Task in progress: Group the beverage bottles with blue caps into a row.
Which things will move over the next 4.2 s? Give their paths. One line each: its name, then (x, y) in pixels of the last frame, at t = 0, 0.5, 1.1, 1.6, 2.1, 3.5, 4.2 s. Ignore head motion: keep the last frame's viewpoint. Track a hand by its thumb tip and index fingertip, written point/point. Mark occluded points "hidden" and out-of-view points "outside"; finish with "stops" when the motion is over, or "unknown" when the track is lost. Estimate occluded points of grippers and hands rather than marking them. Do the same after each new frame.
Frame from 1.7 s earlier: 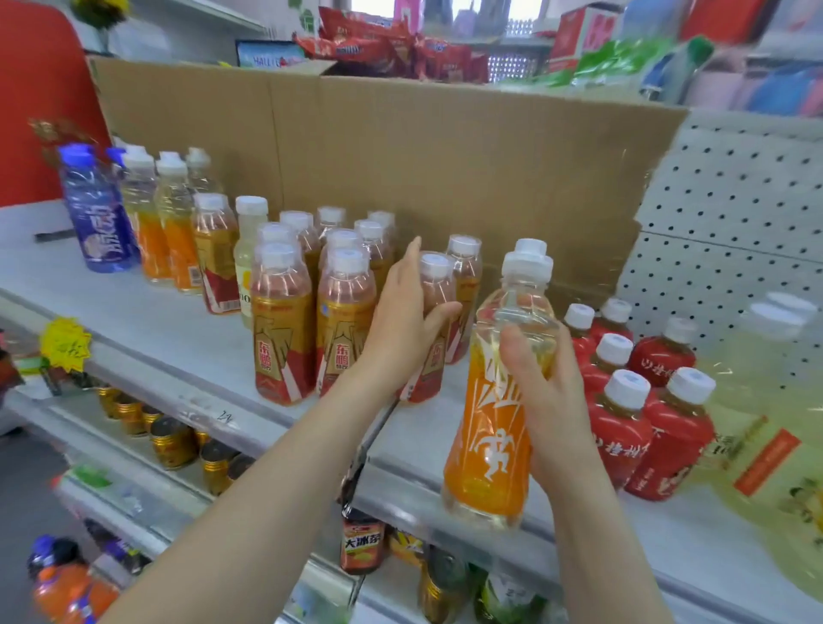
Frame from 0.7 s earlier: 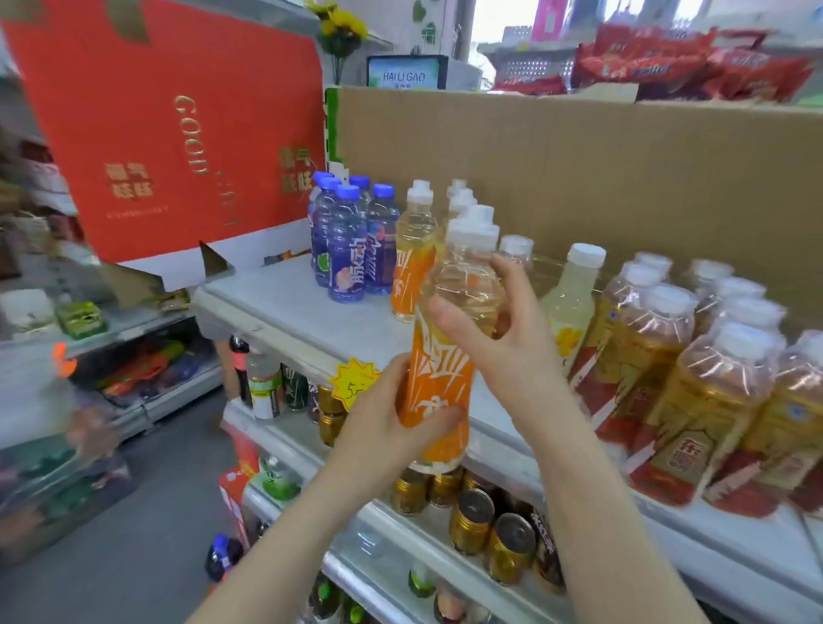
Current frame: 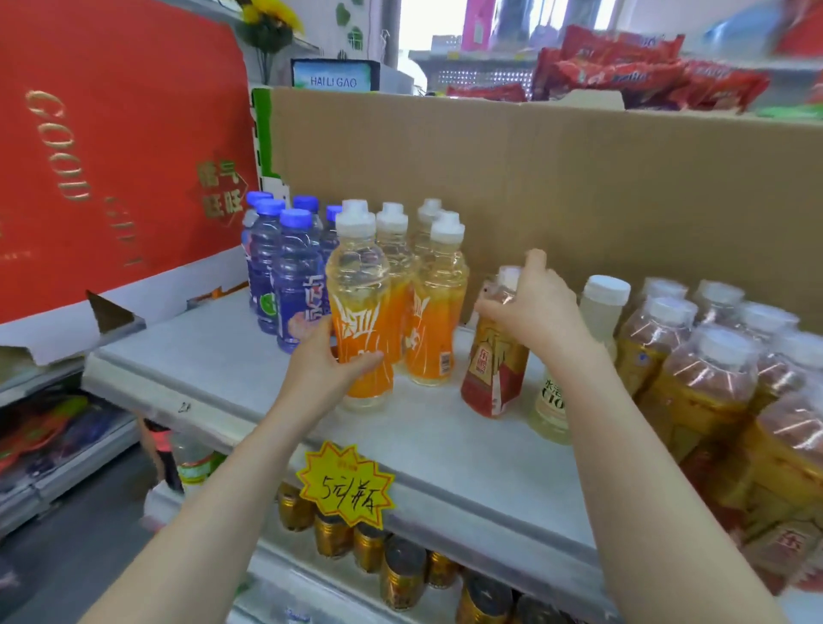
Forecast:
orange sports drink bottle: (360, 309) (384, 304) (380, 306) (380, 306) (380, 306) hidden hidden
gold and red energy drink bottle: (498, 345) (490, 363) (781, 544) outside (790, 466) (775, 454) (775, 454)
pale yellow lemon drink bottle: (579, 354) (579, 354) (579, 354) (578, 363) (554, 384) outside hidden
left hand: (383, 350)/(358, 317) (393, 352)/(371, 315) (544, 412)/(527, 345) (611, 388)/(572, 336) (589, 412)/(555, 355) outside outside
right hand: (478, 302)/(523, 259) (471, 327)/(515, 306) (776, 493)/outside outside (798, 431)/outside outside unknown

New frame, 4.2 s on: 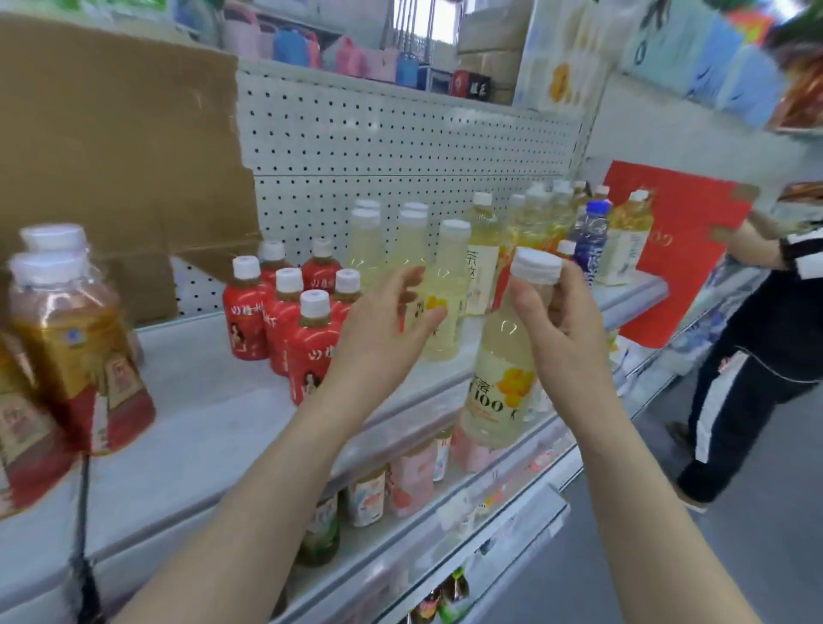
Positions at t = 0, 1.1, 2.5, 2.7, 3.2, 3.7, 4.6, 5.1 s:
pale yellow lemon drink bottle: (511, 354) (455, 271) (454, 263) stops
small red bottle with white cap: (516, 287) (516, 287) (436, 329) (373, 351) (343, 348) (332, 347) stops
small red bottle with white cap: (558, 277) (558, 277) (558, 277) (558, 277) (558, 277) (559, 276) (552, 291) (494, 312)
orange sports drink bottle: hidden (524, 245) (524, 245) (524, 245) (524, 245) (524, 245) (544, 248) (454, 329)
left hand: (443, 309)/(426, 268) (448, 261)/(439, 221) (348, 337)/(305, 281) (307, 347)/(259, 290) (285, 360)/(236, 294) (497, 294)/(501, 262) (565, 252)/(541, 241) (480, 315)/(440, 315)
right hand: (514, 278)/(518, 268) (445, 232)/(444, 213) (420, 314)/(432, 294) (350, 341)/(360, 306) (348, 347)/(350, 311) (577, 265)/(574, 251) (559, 279)/(553, 258) (517, 303)/(490, 280)

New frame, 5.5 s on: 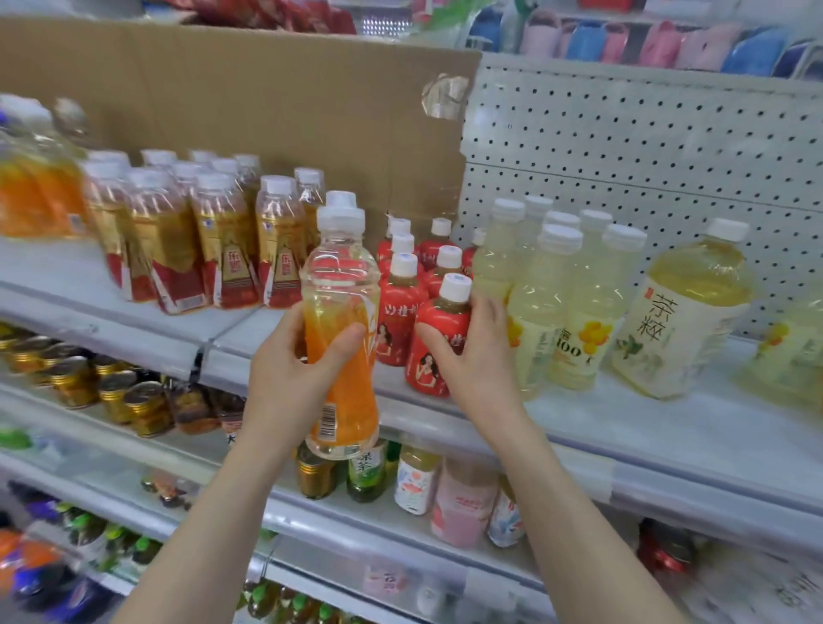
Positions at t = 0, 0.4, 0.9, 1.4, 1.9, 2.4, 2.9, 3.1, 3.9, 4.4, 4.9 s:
small red bottle with white cap: (440, 337) (435, 318) stops
orange sports drink bottle: (341, 332) (353, 328) (523, 331) (695, 346) outside outside stops
large tea bottle with white label: (682, 311) (682, 311) (682, 311) (706, 310) outside outside outside outside outside outside outside
left hand: (360, 328)/(349, 312) (373, 324)/(361, 304) (534, 339)/(526, 316) (731, 354)/(689, 330) outside/(818, 344) outside outside outside outside outside outside
right hand: (420, 322)/(454, 286) (422, 318)/(461, 276) (779, 375)/(807, 345) (658, 319)/(711, 306) outside outside outside outside outside outside outside

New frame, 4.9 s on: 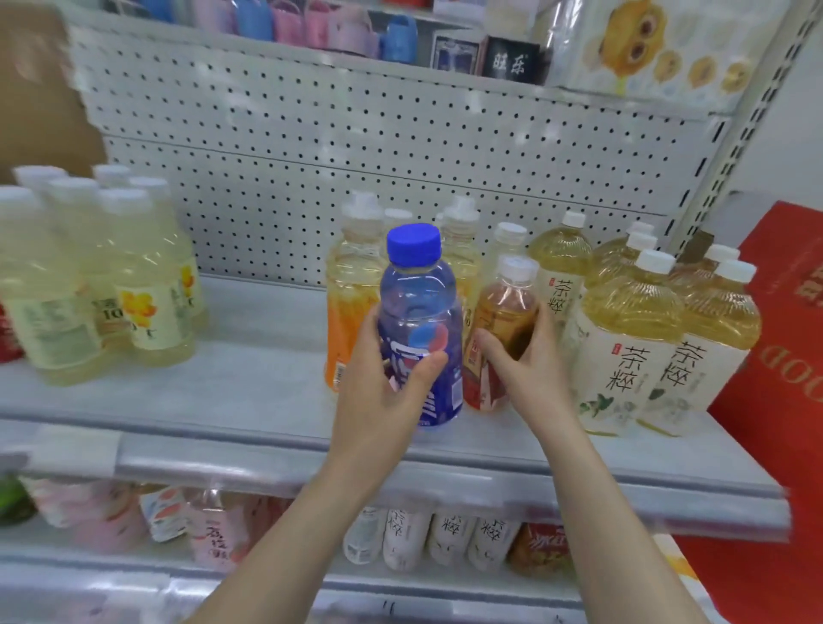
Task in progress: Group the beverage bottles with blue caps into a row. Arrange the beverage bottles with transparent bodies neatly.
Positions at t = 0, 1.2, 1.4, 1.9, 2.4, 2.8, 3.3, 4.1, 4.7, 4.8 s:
blue drink bottle with blue cap: (420, 328) outside outside outside outside outside outside outside outside outside
gold and red energy drink bottle: (499, 335) outside outside outside outside outside stops
left hand: (444, 352)/(411, 305) outside outside outside outside outside outside outside outside outside
right hand: (476, 331)/(517, 288) outside outside outside outside outside outside outside outside outside

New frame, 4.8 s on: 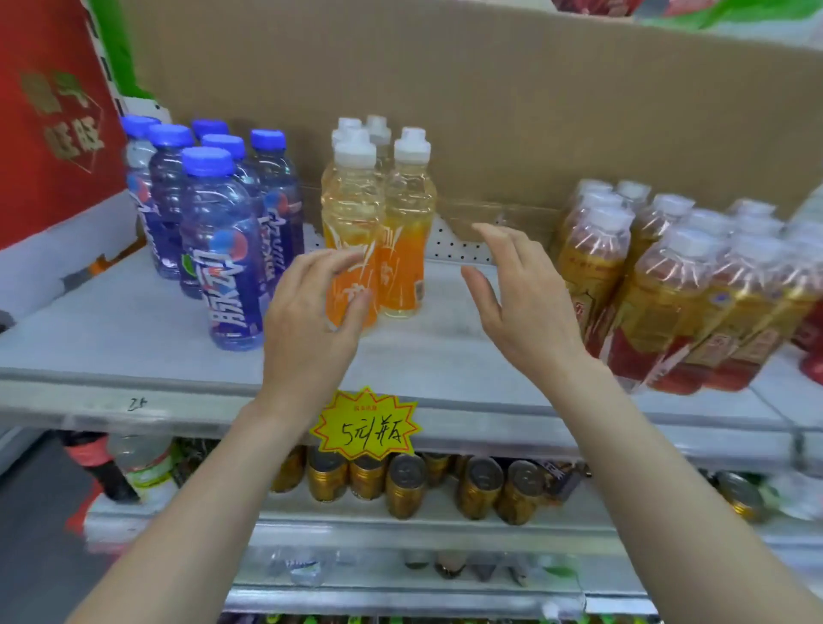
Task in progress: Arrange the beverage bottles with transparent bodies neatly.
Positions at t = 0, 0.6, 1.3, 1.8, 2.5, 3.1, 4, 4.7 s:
left hand: (365, 289)/(359, 255) outside outside outside outside outside outside outside/(770, 552)
right hand: (470, 267)/(479, 230) outside outside outside outside outside outside outside

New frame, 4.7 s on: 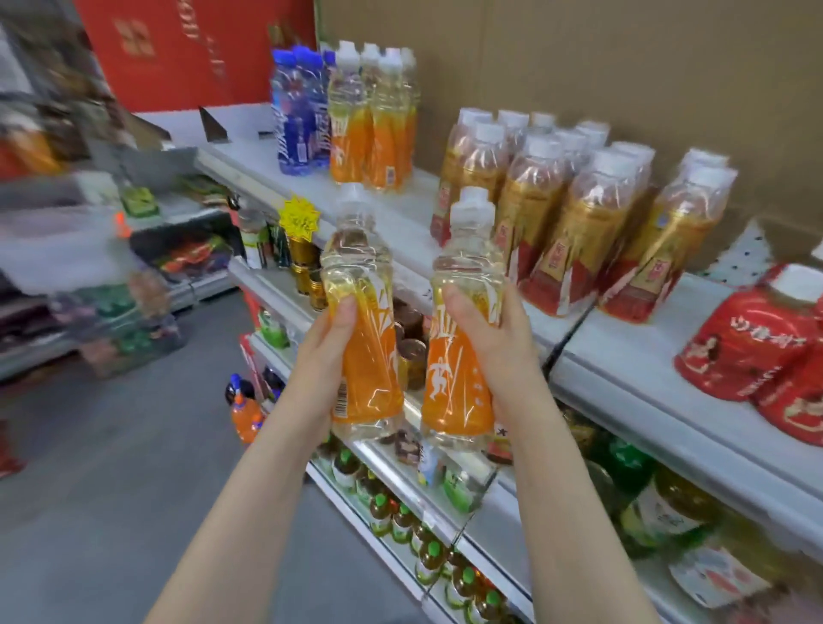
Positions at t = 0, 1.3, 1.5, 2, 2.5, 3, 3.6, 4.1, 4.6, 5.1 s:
orange sports drink bottle: (347, 118) (347, 118) (347, 118) (347, 118) (341, 114) (326, 106) (292, 101) hidden hidden hidden
orange sports drink bottle: (361, 322) (234, 110) (235, 99) (300, 89) (332, 105) (341, 106) (327, 111) hidden hidden hidden
orange sports drink bottle: (463, 322) (403, 137) (399, 133) (417, 94) (417, 94) (417, 94) (417, 94) hidden hidden hidden
left hand: (354, 287)/(354, 292) (252, 126)/(282, 134) (265, 125)/(286, 128) (324, 100)/(336, 87) (353, 102)/(347, 70) (346, 103)/(343, 67) (380, 234)/(396, 219) outside outside unknown
right hand: (442, 284)/(474, 258) (375, 120)/(417, 87) (374, 107)/(417, 81) (328, 71)/(368, 53) (358, 98)/(387, 76) (369, 100)/(407, 87) (439, 277)/(480, 264) outside unknown

